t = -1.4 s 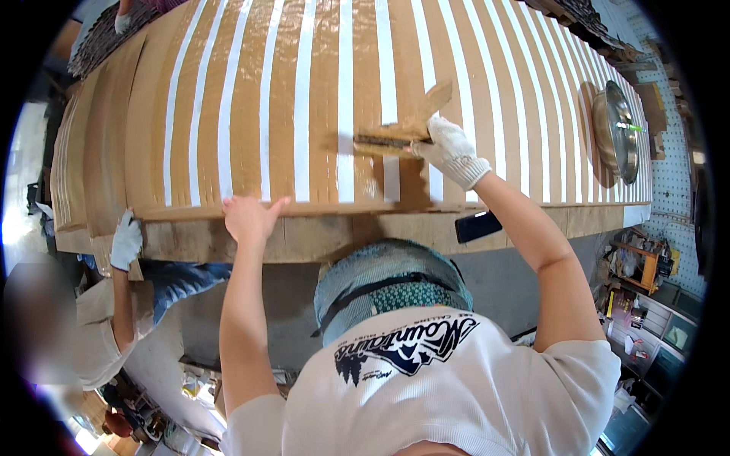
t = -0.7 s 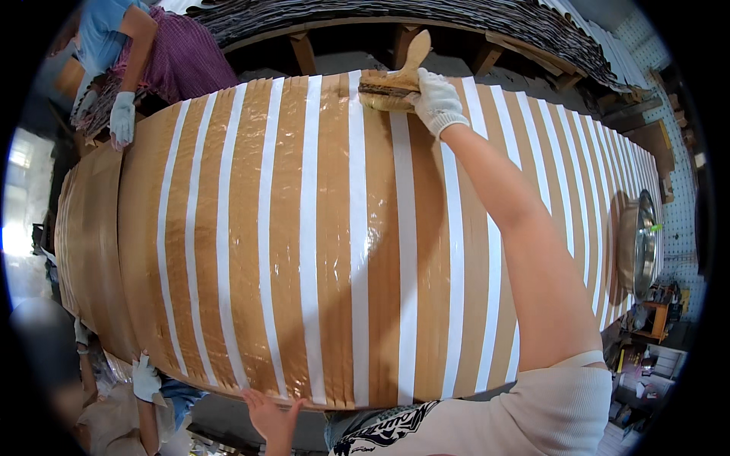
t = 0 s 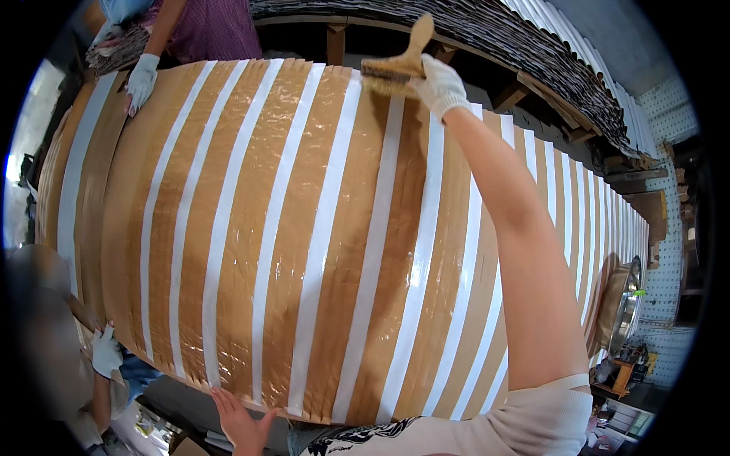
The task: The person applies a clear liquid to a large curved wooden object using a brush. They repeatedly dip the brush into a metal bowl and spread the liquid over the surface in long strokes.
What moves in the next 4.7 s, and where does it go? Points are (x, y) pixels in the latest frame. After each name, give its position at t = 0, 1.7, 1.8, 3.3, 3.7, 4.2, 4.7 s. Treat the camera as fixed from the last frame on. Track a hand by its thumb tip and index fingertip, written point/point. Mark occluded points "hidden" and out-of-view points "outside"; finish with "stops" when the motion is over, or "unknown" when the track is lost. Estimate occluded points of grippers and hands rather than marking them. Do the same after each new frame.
wide wooden-handled brush: (397, 71) (482, 128) (489, 132) (258, 148) (371, 193) (382, 231) (359, 267)
left hand: (276, 412)/(226, 392) (275, 406)/(218, 387) (275, 406)/(218, 387) (287, 400)/(228, 382) (280, 396)/(224, 379) (284, 392)/(227, 375) (253, 394)/(227, 376)
right hand: (409, 79)/(418, 64) (484, 122)/(498, 117) (493, 128)/(507, 124) (246, 181)/(276, 141) (359, 206)/(386, 197) (366, 243)/(393, 226) (346, 282)/(375, 266)

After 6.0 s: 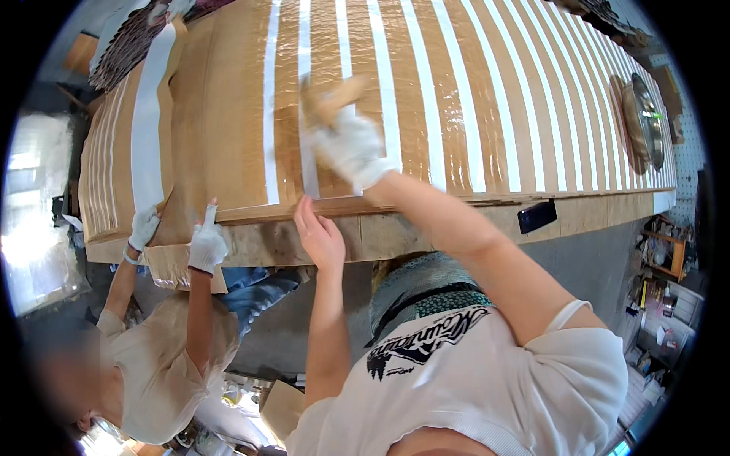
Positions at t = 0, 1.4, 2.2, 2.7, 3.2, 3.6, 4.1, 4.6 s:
wide wooden-handled brush: (321, 111) (534, 146) (599, 309) (606, 303) (644, 289) (660, 210) (667, 136) (643, 128)
left hand: (320, 219)/(308, 197) (363, 209)/(351, 192) (613, 431)/(613, 425) (617, 437)/(615, 436) unknown
right hand: (320, 133)/(332, 124) (528, 155)/(540, 156) (597, 313)/(598, 312) (599, 311)/(595, 319) (641, 291)/(639, 293) (659, 215)/(657, 223) (669, 145)/(665, 138) (645, 138)/(642, 129)

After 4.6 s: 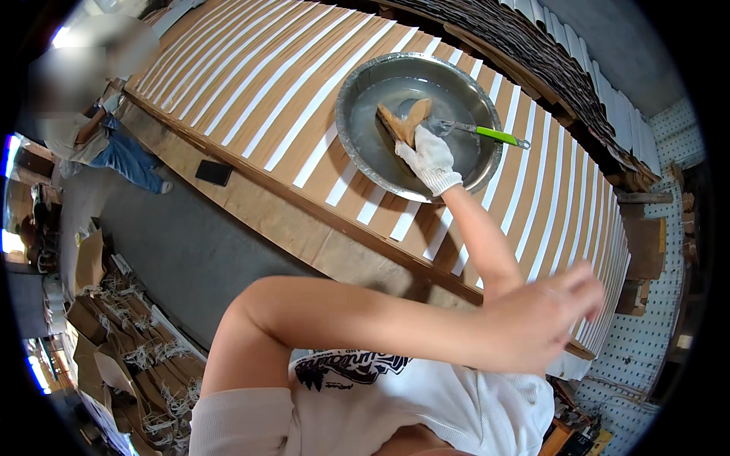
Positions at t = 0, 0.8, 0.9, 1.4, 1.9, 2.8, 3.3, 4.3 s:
wide wooden-handled brush: (400, 129) (448, 140) (462, 145) (350, 63) (215, 65) (251, 36) (286, 6) (172, 117)
left hand: (565, 333)/(584, 312) (194, 303)/(191, 305) (187, 310)/(185, 311) (155, 262)/(155, 274) (139, 182)/(139, 170) (165, 139)/(173, 130) (161, 144)/(169, 138) (162, 124)/(166, 112)
right hand: (399, 146)/(414, 140) (453, 133)/(462, 129) (468, 136)/(474, 140) (365, 53)/(350, 62) (213, 62)/(223, 59) (251, 40)/(259, 32) (287, 9)/(296, 5) (176, 116)/(178, 110)

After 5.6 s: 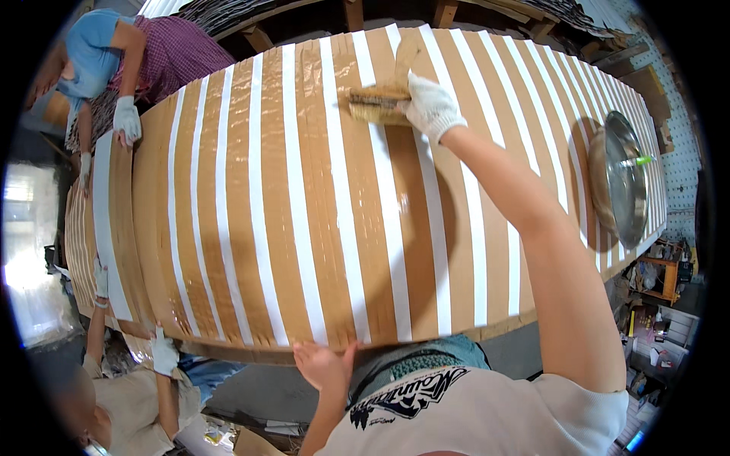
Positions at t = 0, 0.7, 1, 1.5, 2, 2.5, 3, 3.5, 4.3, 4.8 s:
wide wooden-handled brush: (382, 100) (388, 179) (430, 330) (428, 324) (356, 338) (299, 122) (311, 25) (336, 27) (382, 29) (402, 164)
left hand: (359, 343)/(303, 343) (354, 342)/(305, 346) (354, 335)/(304, 336) (340, 346)/(306, 337) (323, 337)/(285, 332) (341, 343)/(294, 341) (339, 351)/(314, 354) (336, 356)/(290, 346) (338, 361)/(295, 352) (331, 354)/(289, 348)
right hand: (400, 104)/(406, 77) (404, 177)/(403, 162) (444, 322)/(437, 315) (441, 326)/(439, 316) (377, 331)/(367, 320) (320, 124)/(330, 107) (326, 28)/(331, 16) (350, 29)/(357, 16) (392, 33)/(389, 19) (425, 163)/(417, 146)

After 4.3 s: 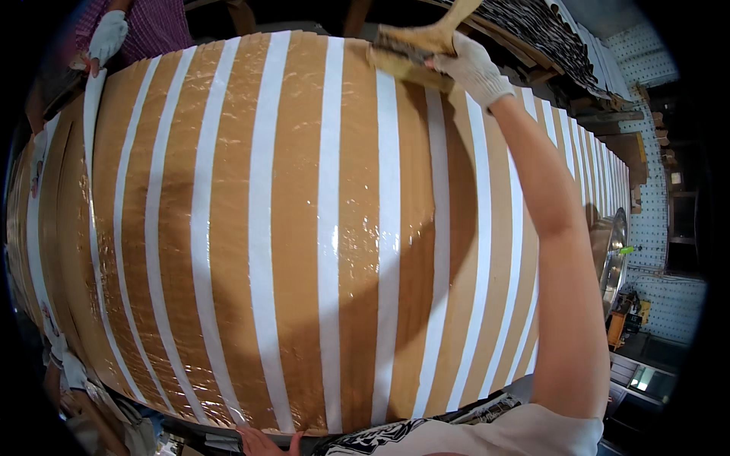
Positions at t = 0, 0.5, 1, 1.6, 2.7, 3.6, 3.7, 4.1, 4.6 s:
wide wooden-handled brush: (416, 48) (412, 261) (403, 375) (362, 400) (281, 141) (294, 69) (201, 133) (464, 195) (214, 231)
left hand: (300, 433)/(253, 424) (291, 424)/(245, 418) (291, 409)/(238, 405) (287, 413)/(243, 403) (287, 422)/(244, 414) (285, 423)/(241, 413) (282, 423)/(239, 414) (273, 418)/(241, 409) (256, 422)/(239, 409)
right hand: (429, 58)/(429, 38) (442, 265)/(439, 243) (426, 378)/(419, 367) (381, 407)/(376, 396) (278, 142)/(294, 143) (287, 76)/(305, 62) (206, 130)/(232, 106) (464, 184)/(481, 180) (211, 256)/(242, 215)

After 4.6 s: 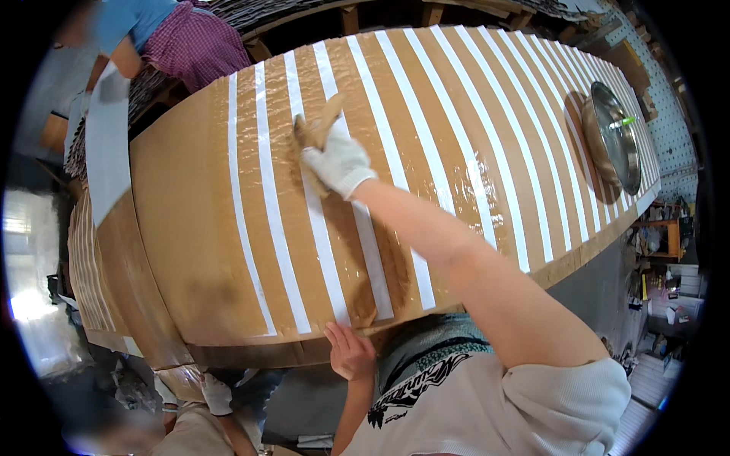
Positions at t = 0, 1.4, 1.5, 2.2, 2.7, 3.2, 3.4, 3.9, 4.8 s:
wide wooden-handled brush: (313, 139) (360, 245) (334, 262) (391, 248) (499, 222) (589, 268) (612, 292) (631, 300) (635, 147)
left hand: (355, 337)/(338, 324) (346, 335)/(334, 315) (345, 335)/(332, 314) (342, 334)/(326, 313) (343, 328)/(319, 313) (514, 310)/(513, 296) (546, 309)/(544, 298) (593, 221)/(587, 219) (555, 113)/(559, 122)
right hand: (314, 148)/(327, 131) (367, 259)/(381, 238) (344, 277)/(362, 254) (396, 267)/(413, 229) (506, 232)/(510, 215) (599, 265)/(591, 258) (619, 292)/(612, 286) (633, 303)/(628, 301) (642, 146)/(633, 137)

